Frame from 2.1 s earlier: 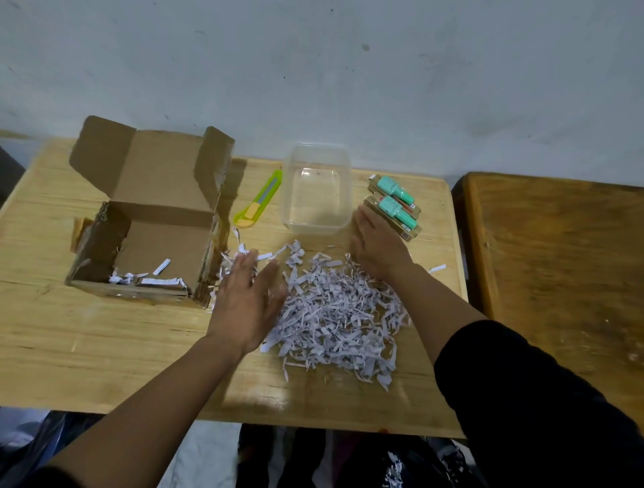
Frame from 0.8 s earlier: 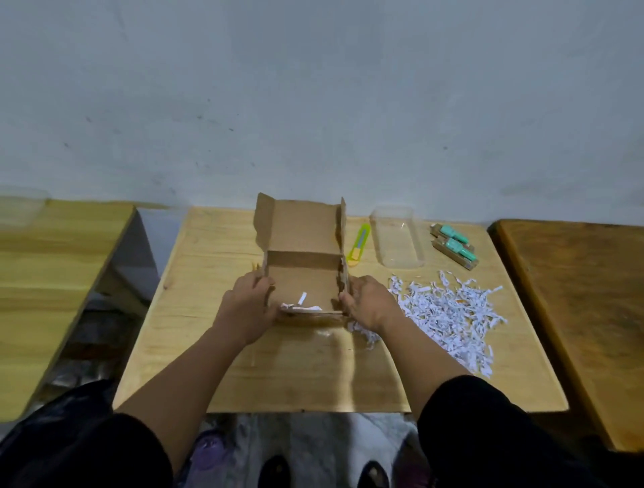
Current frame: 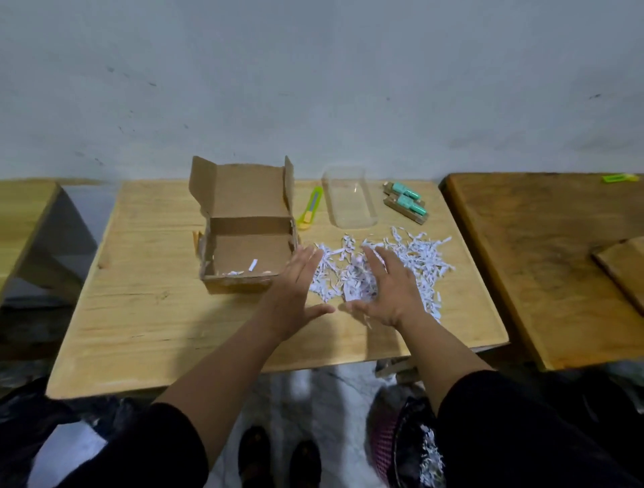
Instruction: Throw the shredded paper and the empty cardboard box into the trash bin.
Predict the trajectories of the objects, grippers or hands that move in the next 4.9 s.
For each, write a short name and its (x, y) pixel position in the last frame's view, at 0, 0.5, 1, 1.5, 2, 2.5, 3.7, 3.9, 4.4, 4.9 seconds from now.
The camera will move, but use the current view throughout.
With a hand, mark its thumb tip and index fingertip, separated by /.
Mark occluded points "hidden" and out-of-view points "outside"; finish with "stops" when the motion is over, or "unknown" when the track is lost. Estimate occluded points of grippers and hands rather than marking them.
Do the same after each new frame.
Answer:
pile of white shredded paper: (380, 274) (377, 276) (373, 268) (368, 269) (381, 242) (474, 241) (433, 466) (426, 458) stops
left hand: (336, 312)/(317, 253) (359, 321)/(345, 255) (365, 300)/(362, 261) (347, 275)/(355, 261) (361, 236)/(374, 213) (465, 240)/(482, 216) (491, 481)/(490, 445) (506, 476)/(508, 438) (625, 438)/(616, 389) (582, 306)/(560, 257)
right hand: (345, 301)/(368, 243) (383, 320)/(415, 258) (371, 307)/(390, 249) (375, 286)/(372, 262) (388, 246)/(396, 222) (488, 262)/(511, 229) outside outside (639, 463)/outside (618, 337)/outside

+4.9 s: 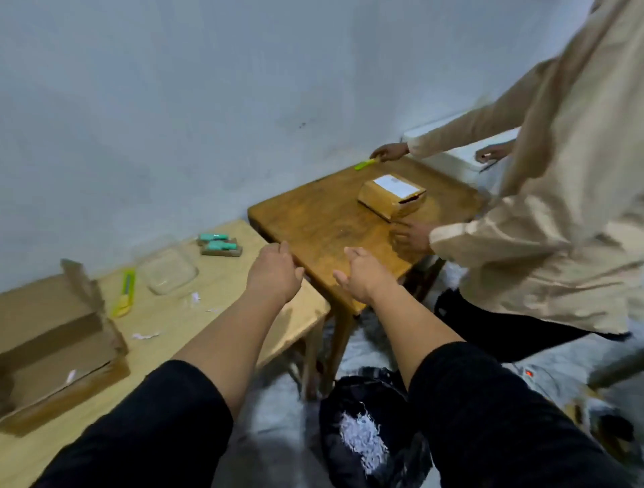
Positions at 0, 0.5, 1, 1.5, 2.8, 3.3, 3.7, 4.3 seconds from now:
small bunch of white paper scraps: (193, 304) (193, 304) (193, 304) (188, 310) (219, 328) (214, 330) (239, 324) (240, 327)
left hand: (303, 262)/(282, 238) (209, 348)/(161, 337) (205, 338)/(143, 323) (194, 320)/(181, 306) (203, 337)/(187, 324) (187, 349)/(170, 331) (190, 348)/(172, 331) (211, 340)/(196, 323)
right hand: (334, 269)/(348, 244) (235, 343)/(255, 301) (216, 347)/(215, 292) (192, 314)/(181, 296) (228, 331)/(225, 298) (202, 344)/(193, 329) (229, 329)/(220, 314) (244, 329)/(229, 332)

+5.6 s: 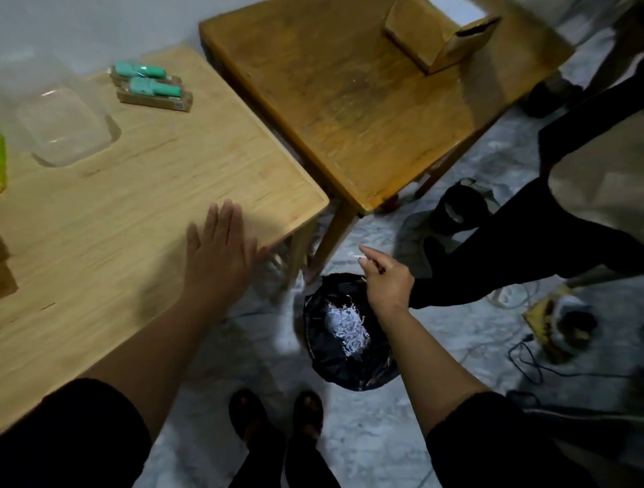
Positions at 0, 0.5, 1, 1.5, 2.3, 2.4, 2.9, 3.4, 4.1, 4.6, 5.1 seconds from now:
open brown cardboard box: (5, 270) (5, 270) (5, 270) (5, 270) outside outside outside outside (414, 271) (402, 317) (367, 320)
left hand: (252, 239)/(234, 212) (253, 239)/(237, 210) (256, 217)/(233, 195) outside outside outside outside outside (346, 370)/(333, 231) (374, 360)/(373, 290) (358, 327)/(359, 286)
right hand: (364, 258)/(362, 250) (380, 303)/(390, 278) (341, 222)/(351, 190) (107, 137)/(128, 66) outside outside outside outside (392, 409)/(490, 344) (399, 386)/(446, 357) (392, 355)/(419, 341)

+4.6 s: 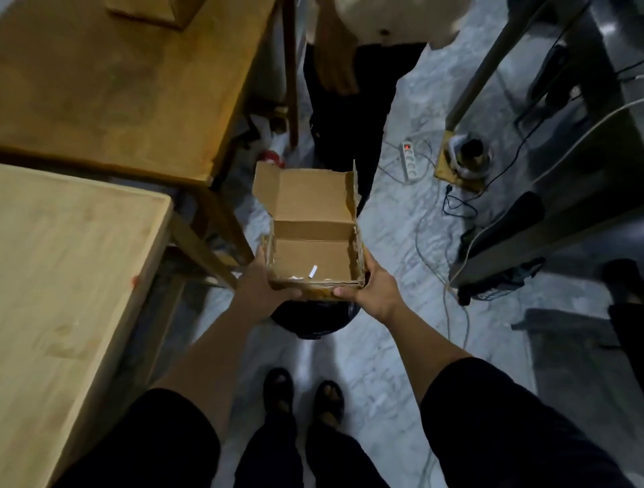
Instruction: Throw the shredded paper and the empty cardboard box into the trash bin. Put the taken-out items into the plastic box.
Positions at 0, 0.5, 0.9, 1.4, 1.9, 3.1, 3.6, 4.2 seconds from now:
open brown cardboard box: (314, 244) (308, 269) (311, 293) (311, 293) (311, 293) hidden hidden hidden
left hand: (303, 291)/(266, 240) (296, 278)/(276, 247) (291, 229)/(279, 210) (208, 61)/(157, 20) outside outside outside outside
right hand: (333, 294)/(356, 245) (337, 278)/(350, 251) (329, 233)/(339, 212) (275, 67)/(291, 22) outside outside outside outside

